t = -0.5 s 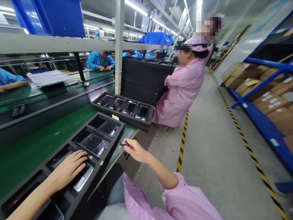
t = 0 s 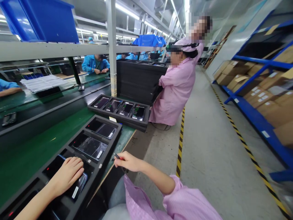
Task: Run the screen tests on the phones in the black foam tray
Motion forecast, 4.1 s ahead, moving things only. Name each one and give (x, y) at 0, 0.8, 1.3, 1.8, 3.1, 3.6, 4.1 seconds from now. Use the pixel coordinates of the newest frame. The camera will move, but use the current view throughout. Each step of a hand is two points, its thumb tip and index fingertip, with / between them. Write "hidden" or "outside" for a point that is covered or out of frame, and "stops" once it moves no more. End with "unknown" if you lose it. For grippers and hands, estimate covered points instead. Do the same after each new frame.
smartphone with white label: (68, 177) (77, 190) (78, 190) (77, 187) (77, 187) (72, 180) (71, 179)
bunch of red and black short cables: (120, 163) (99, 198) (102, 201) (102, 203) (99, 203) (116, 157) (121, 145)
left hand: (82, 171)/(81, 173) (98, 170)/(88, 180) (97, 171)/(87, 181) (96, 172)/(87, 180) (96, 172)/(86, 180) (88, 160)/(85, 168) (104, 145)/(104, 144)
right hand: (113, 162)/(117, 166) (98, 202)/(97, 197) (99, 204)/(99, 198) (97, 208)/(101, 201) (91, 210)/(99, 198) (109, 152)/(110, 159) (116, 143)/(119, 150)

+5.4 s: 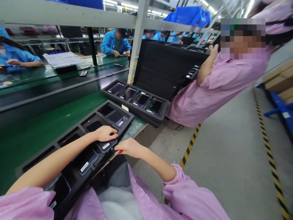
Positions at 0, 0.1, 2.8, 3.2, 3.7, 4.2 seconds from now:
smartphone with wrinkled screen film: (101, 136) (100, 136) (77, 153) stops
smartphone with white label: (114, 116) (114, 116) (103, 129) (105, 133) (106, 136) (106, 137)
bunch of red and black short cables: (118, 153) (118, 152) (137, 162) (129, 160) (116, 160) (114, 158)
left hand: (119, 138)/(114, 138) (119, 138)/(114, 138) (113, 143)/(117, 139) (120, 135)/(114, 137) (124, 144)/(118, 144) (123, 145)/(119, 144)
right hand: (117, 154)/(117, 152) (117, 153)/(117, 151) (134, 146)/(131, 152) (131, 157)/(125, 167) (115, 156)/(114, 169) (112, 151)/(112, 166)

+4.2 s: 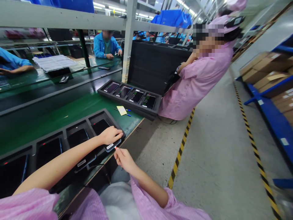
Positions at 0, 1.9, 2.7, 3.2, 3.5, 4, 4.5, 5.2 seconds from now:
black foam tray with four phones: (65, 150) (71, 160) stops
bunch of red and black short cables: (116, 151) (118, 145) stops
left hand: (124, 139)/(120, 138) outside (33, 179)/(21, 171) (32, 181)/(36, 162) (40, 176)/(70, 150) (40, 177)/(71, 153) (33, 184)/(54, 154) (17, 195)/(33, 184)
right hand: (114, 144)/(116, 158) (127, 119)/(123, 119) (106, 123)/(111, 123) (100, 125)/(106, 123) (85, 140)/(89, 136) (85, 137)/(89, 136) (94, 134)/(93, 131) (105, 129)/(104, 132)

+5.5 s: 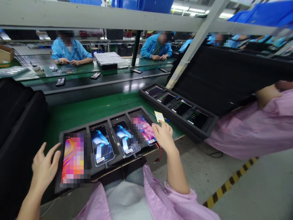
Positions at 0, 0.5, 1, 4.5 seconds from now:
left hand: (59, 152)/(62, 145) (64, 160)/(56, 152) (72, 174)/(58, 160) (70, 170)/(62, 158)
right hand: (154, 126)/(150, 126) (124, 149)/(117, 148) (110, 159)/(105, 160) (152, 175)/(135, 138)

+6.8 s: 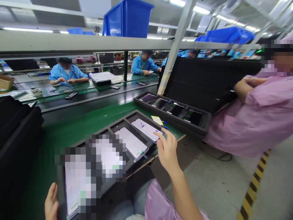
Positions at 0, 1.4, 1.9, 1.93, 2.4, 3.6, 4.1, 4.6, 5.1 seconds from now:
right hand: (158, 141)/(152, 134) (90, 194)/(88, 184) (84, 179)/(87, 169) (85, 178)/(87, 168) (97, 189)/(94, 191) (95, 192)/(93, 192) (111, 179)/(104, 177) (106, 175)/(103, 170) (89, 176)/(90, 172)

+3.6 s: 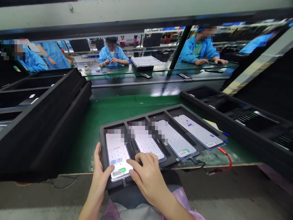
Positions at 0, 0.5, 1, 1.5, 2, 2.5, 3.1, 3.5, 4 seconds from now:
left hand: (113, 160)/(99, 144) (104, 157)/(94, 144) (106, 160)/(102, 148) (109, 162)/(100, 148) (110, 162)/(101, 147) (127, 166)/(132, 151) (142, 168)/(148, 155) (143, 164)/(148, 154) (142, 159)/(145, 149)
right hand: (134, 168)/(127, 165) (151, 164)/(141, 158) (144, 158)/(138, 152) (125, 150)/(124, 147) (132, 167)/(128, 166) (175, 155)/(163, 153) (168, 156)/(158, 151) (165, 155)/(158, 151) (161, 154)/(155, 148)

